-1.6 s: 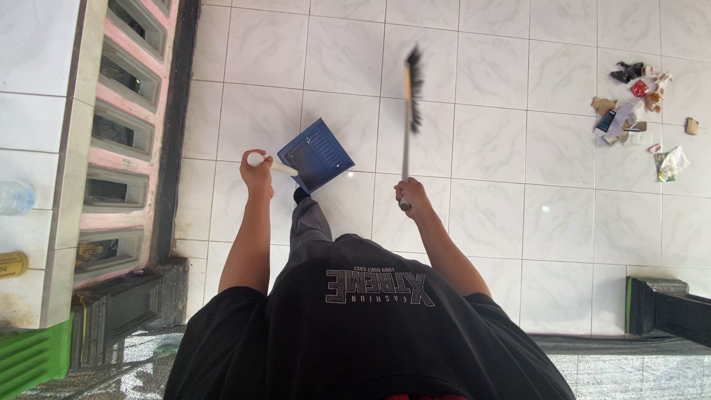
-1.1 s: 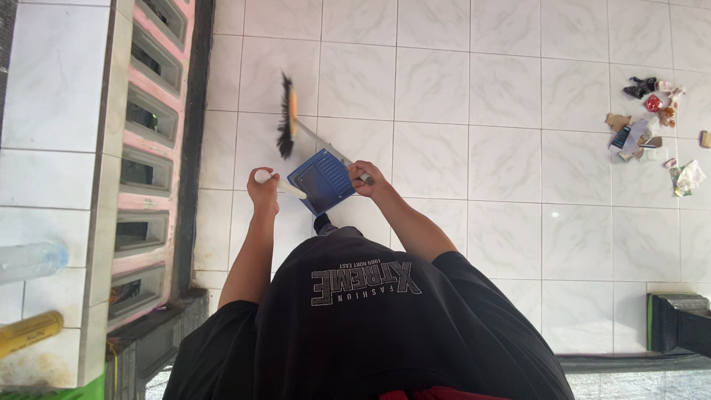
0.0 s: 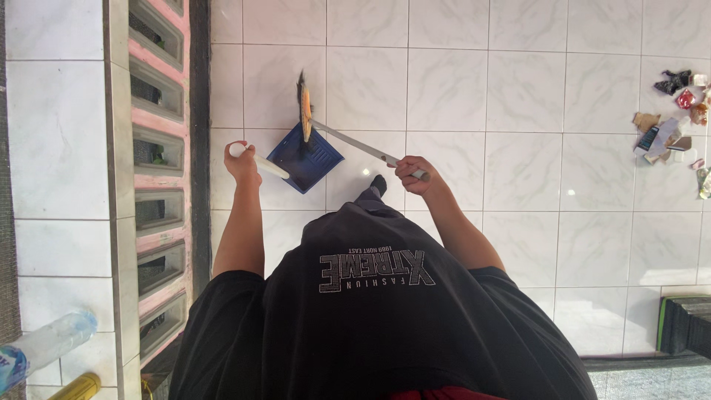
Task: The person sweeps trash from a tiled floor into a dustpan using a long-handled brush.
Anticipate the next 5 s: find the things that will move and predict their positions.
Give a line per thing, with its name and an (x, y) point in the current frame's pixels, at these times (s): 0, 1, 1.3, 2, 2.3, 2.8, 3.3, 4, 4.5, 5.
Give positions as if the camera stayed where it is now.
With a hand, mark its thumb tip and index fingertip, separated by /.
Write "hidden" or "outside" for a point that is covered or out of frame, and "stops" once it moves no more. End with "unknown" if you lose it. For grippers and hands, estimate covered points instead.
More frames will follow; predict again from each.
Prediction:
blue dustpan with long white handle: (302, 159) (325, 60) (315, 38) (297, 1) outside outside outside outside outside outside
long-handled broom with black bristles and orange head: (310, 120) (415, 23) outside outside outside outside outside outside outside outside
left hand: (254, 147)/(245, 143) (284, 40)/(276, 32) (279, 5)/outside outside outside outside outside outside outside outside
right hand: (399, 161)/(394, 162) (421, 97)/(424, 98) (412, 47)/(419, 48) (369, 34)/(373, 34) (356, 2)/(354, 1) outside outside (545, 10)/(548, 8) outside outside

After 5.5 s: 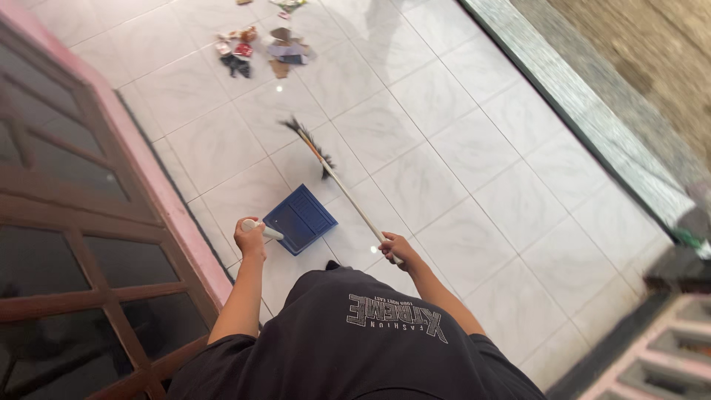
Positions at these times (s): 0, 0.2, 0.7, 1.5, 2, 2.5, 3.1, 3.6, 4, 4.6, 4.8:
blue dustpan with long white handle: (297, 220) (321, 225) (361, 244) (357, 229) (362, 208) (373, 202) (422, 185) (439, 182) (455, 152) (449, 122) (452, 118)
long-handled broom with black bristles and orange head: (317, 154) (388, 158) (523, 364) (414, 221) (493, 301) (409, 187) (566, 255) (474, 162) (603, 204) (485, 125) (496, 98)
left hand: (264, 223)/(256, 218) (288, 225)/(282, 220) (322, 218)/(320, 210) (342, 197)/(343, 189) (343, 177)/(343, 168) (363, 167)/(362, 158) (406, 157)/(404, 149) (424, 152)/(423, 144) (433, 122)/(432, 113) (438, 96)/(438, 88) (441, 90)/(441, 82)
right hand: (380, 247)/(379, 232) (414, 288)/(419, 269) (470, 379)/(471, 382) (430, 322)/(423, 314) (443, 321)/(444, 325) (441, 275)/(430, 270) (516, 278)/(518, 280) (500, 254)/(493, 250) (556, 258)/(561, 262) (485, 170)/(487, 172) (526, 173)/(518, 171)

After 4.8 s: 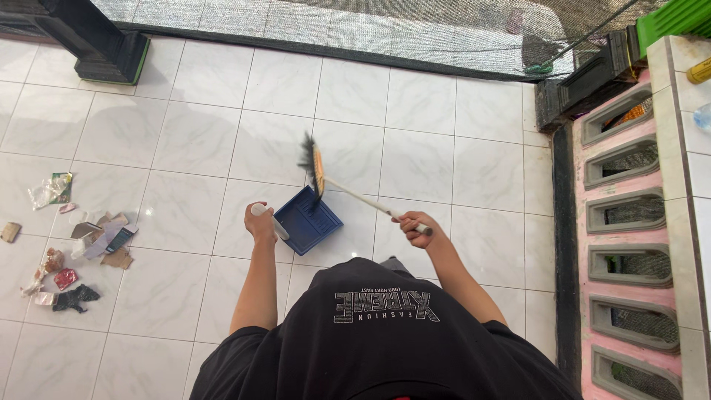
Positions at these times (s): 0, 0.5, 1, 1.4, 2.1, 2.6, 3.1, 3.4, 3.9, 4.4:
blue dustpan with long white handle: (304, 221) (310, 180) (330, 152) (326, 134) (282, 121) (265, 118) (243, 106) (242, 92) (235, 74) (234, 76)
long-handled broom with black bristles and orange head: (321, 176) (455, 128) (345, 126) (399, 63) (315, 93) (331, 39) (355, 41) (262, 50) outside (242, 34)
left hand: (272, 210)/(265, 205) (274, 181)/(266, 176) (305, 149)/(298, 143) (293, 142)/(285, 137) (256, 123)/(248, 119) (234, 128)/(225, 125) (213, 122)/(202, 120) (213, 105)/(202, 104) (209, 94)/(197, 93) (210, 91)/(200, 90)
right hand: (402, 216)/(395, 218) (438, 168)/(441, 168) (401, 148)/(400, 151) (443, 108)/(446, 110) (346, 115)/(349, 115) (377, 64)/(378, 66) (347, 67)/(352, 62) (300, 70)/(302, 71) outside (285, 41)/(287, 38)

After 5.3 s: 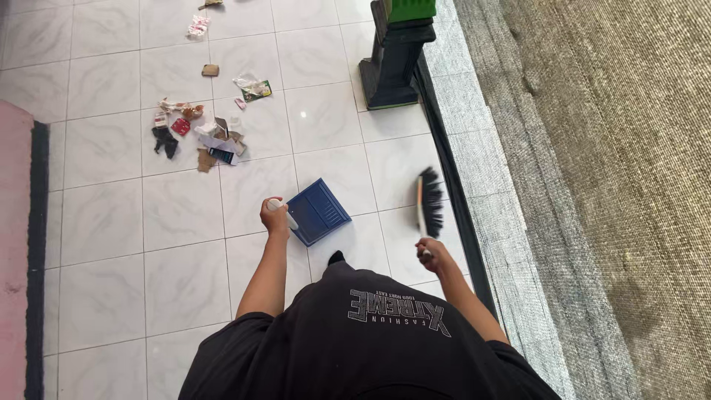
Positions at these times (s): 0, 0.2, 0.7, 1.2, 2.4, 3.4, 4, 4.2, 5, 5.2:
blue dustpan with long white handle: (315, 213) (310, 206) (300, 184) (295, 167) (283, 165) (360, 252) (384, 259) (380, 256) (349, 240) (342, 246)
long-handled broom with black bristles and orange head: (423, 207) (352, 182) (411, 130) (358, 138) (289, 82) (291, 153) (327, 284) (312, 209) (312, 177) (291, 152)
left hand: (286, 205)/(280, 198) (279, 194)/(272, 187) (259, 186)/(251, 180) (264, 170)/(255, 163) (269, 199)/(259, 200) (363, 301)/(356, 309) (400, 301)/(396, 310) (400, 297)/(397, 306) (369, 285)/(365, 295) (364, 290)/(361, 300)
right hand: (416, 239)/(415, 240) (382, 224)/(384, 226) (430, 198)/(430, 200) (366, 172)/(366, 174) (323, 87)/(327, 84) (362, 167)/(365, 167) (360, 224)/(361, 225) (348, 169)/(350, 171) (356, 137)/(356, 141) (352, 148)/(353, 145)

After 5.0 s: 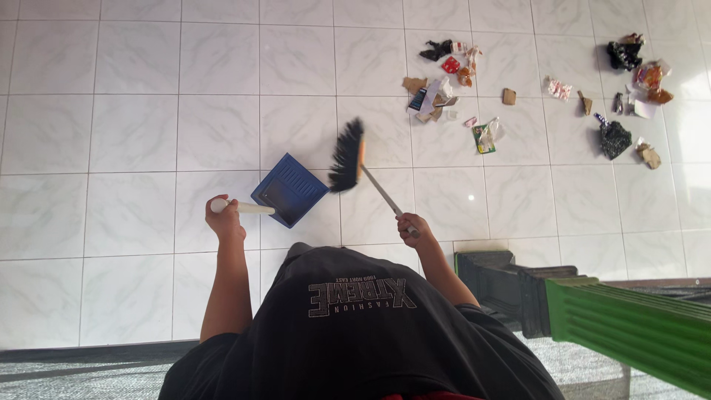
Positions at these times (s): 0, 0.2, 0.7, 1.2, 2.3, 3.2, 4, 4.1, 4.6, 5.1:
blue dustpan with long white handle: (288, 191) (282, 182) (258, 155) (232, 141) (232, 58) (224, 21) (238, 60) (236, 61) (219, 104) (220, 118)
long-handled broom with black bristles and orange head: (359, 163) (387, 145) (207, 75) (296, 73) (303, 1) outside (250, 33) (232, 26) (292, 34) (219, 74)
left hand: (236, 203)/(226, 197) (231, 196)/(220, 191) (216, 154)/(207, 148) (188, 138)/(180, 132) (185, 55)/(177, 51) outside (200, 39)/(192, 34) (197, 42)/(190, 36) (180, 91)/(171, 85) (182, 113)/(172, 106)
right hand: (397, 215)/(394, 215) (387, 210)/(390, 211) (285, 142)/(284, 143) (323, 116)/(326, 117) (338, 40)/(340, 42) (310, 35)/(306, 38) (308, 72)/(310, 75) (319, 65)/(315, 70) (309, 106)/(310, 109) (301, 148)/(299, 148)

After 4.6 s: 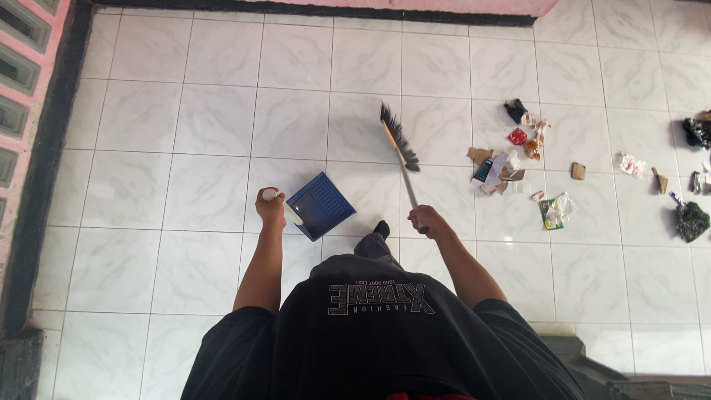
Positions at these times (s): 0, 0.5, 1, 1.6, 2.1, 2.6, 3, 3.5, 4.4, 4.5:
blue dustpan with long white handle: (318, 207) (319, 223) (317, 230) (299, 224) (306, 168) (323, 112) (311, 91) (303, 57) (336, 19) (344, 11)
long-handled broom with black bristles and orange head: (397, 144) (328, 188) (352, 203) (277, 137) (430, 119) (360, 32) (290, 29) (420, 48) outside outside
left hand: (284, 194)/(277, 190) (284, 218)/(277, 212) (293, 224)/(285, 220) (254, 222)/(253, 229) (266, 163)/(263, 170) (274, 115)/(269, 116) (265, 83)/(260, 84) (263, 50)/(259, 50) (302, 3)/(297, 3) outside
right hand: (407, 214)/(407, 216) (404, 265)/(400, 263) (381, 256)/(382, 259) (335, 192)/(337, 193) (423, 158)/(427, 159) (387, 120)/(386, 119) (333, 65)/(332, 70) (408, 82)/(408, 84) (403, 3)/(399, 6) (430, 8)/(428, 11)

